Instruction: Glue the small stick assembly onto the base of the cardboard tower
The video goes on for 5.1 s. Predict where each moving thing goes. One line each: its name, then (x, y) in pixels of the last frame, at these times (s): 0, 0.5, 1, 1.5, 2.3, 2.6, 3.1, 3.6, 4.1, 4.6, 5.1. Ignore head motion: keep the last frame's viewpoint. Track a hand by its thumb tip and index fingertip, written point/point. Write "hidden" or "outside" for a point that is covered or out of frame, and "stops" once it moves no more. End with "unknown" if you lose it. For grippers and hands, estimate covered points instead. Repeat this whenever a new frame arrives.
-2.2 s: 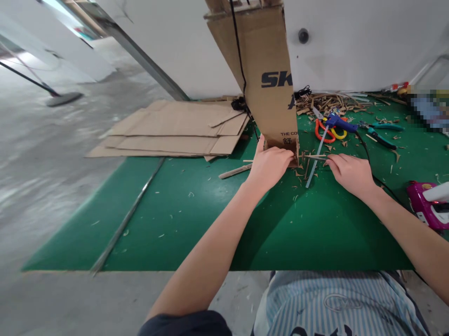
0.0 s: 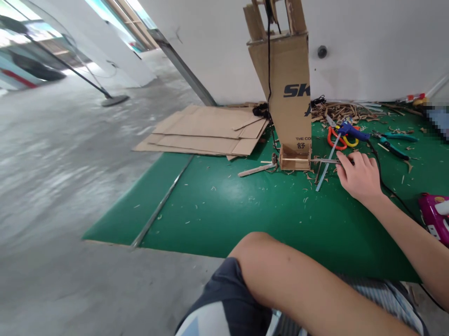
slim utility knife: (336, 161) (341, 157) (340, 161) (338, 162) (335, 165) (334, 166) stops
right hand: (339, 166)/(337, 155) (349, 162)/(344, 154) (347, 164)/(344, 161) (346, 165)/(342, 162) (343, 169)/(336, 162) (342, 170)/(336, 166) (341, 171)/(335, 167) (338, 174)/(332, 170) (337, 175)/(332, 171) (338, 174)/(333, 171) (341, 171)/(336, 168)

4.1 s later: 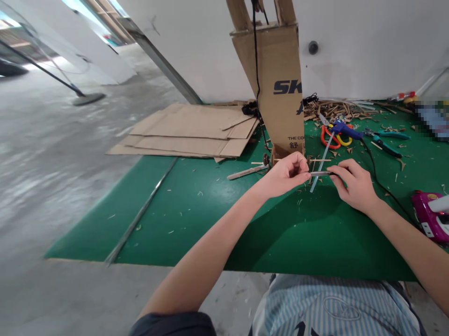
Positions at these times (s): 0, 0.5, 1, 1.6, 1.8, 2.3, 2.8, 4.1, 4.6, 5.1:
slim utility knife: (328, 173) (328, 173) (328, 169) (326, 170) (326, 170) (327, 168) (340, 157) (318, 171) stops
left hand: (312, 176)/(299, 173) (311, 176)/(300, 171) (308, 171)/(301, 168) (302, 171)/(306, 173) (298, 172)/(303, 172) (306, 169)/(304, 173) (286, 155)/(288, 156) (300, 161)/(296, 165) (297, 161)/(295, 166) (295, 162)/(295, 167)
right hand: (333, 175)/(328, 171) (333, 175)/(328, 171) (337, 172)/(331, 168) (334, 173)/(329, 169) (333, 173)/(329, 169) (334, 173)/(329, 169) (340, 166)/(341, 163) (324, 186)/(316, 168) stops

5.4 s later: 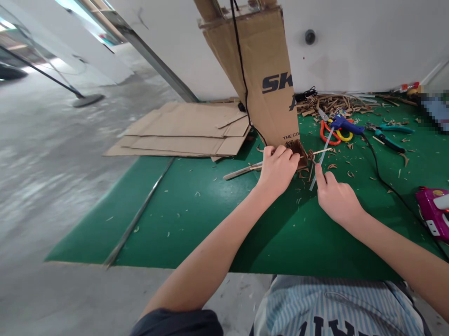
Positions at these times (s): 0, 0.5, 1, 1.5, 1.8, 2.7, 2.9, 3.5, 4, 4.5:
left hand: (292, 159)/(295, 164) (293, 160)/(296, 167) (292, 159)/(297, 165) (292, 158)/(297, 167) (290, 160)/(296, 166) (290, 161)/(294, 167) (289, 161)/(294, 166) (298, 154)/(302, 143) (306, 157)/(299, 160) (309, 160)/(300, 162)

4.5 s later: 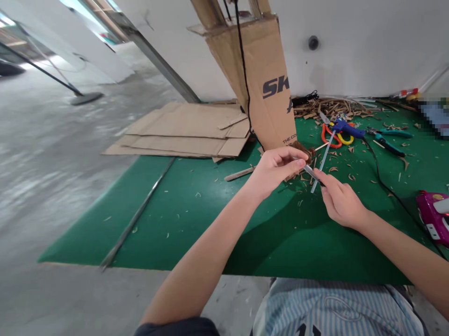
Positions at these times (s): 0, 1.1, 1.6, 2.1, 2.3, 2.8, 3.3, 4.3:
left hand: (312, 162)/(303, 165) (303, 164)/(303, 155) (300, 180)/(304, 180) (300, 182)/(300, 180) (302, 179)/(301, 174) (301, 181)/(300, 179) (301, 179)/(301, 175) (301, 175)/(300, 169)
right hand: (323, 190)/(312, 171) (324, 191)/(310, 171) (331, 184)/(311, 178) (329, 187)/(309, 181) (330, 186)/(312, 179) (329, 187)/(311, 181) (330, 187)/(311, 180) (331, 186)/(312, 177)

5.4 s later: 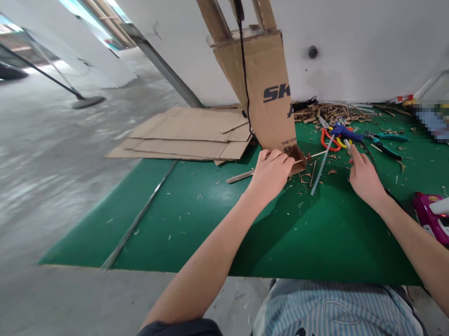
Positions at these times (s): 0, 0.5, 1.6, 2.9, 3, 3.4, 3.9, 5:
blue hot glue gun: (343, 133) (343, 133) (359, 127) (337, 162) stops
slim utility knife: (350, 149) hidden hidden (363, 171) stops
left hand: (287, 165)/(291, 168) (289, 164)/(290, 167) (299, 168)/(301, 157) (286, 163)/(289, 167) (287, 163)/(289, 167) (288, 164)/(290, 167) (287, 164)/(290, 167) (282, 165)/(287, 167)
right hand: (354, 165)/(348, 144) (354, 153)/(354, 144) (346, 132)/(350, 132) (323, 172)/(331, 179) (323, 172)/(331, 179) stops

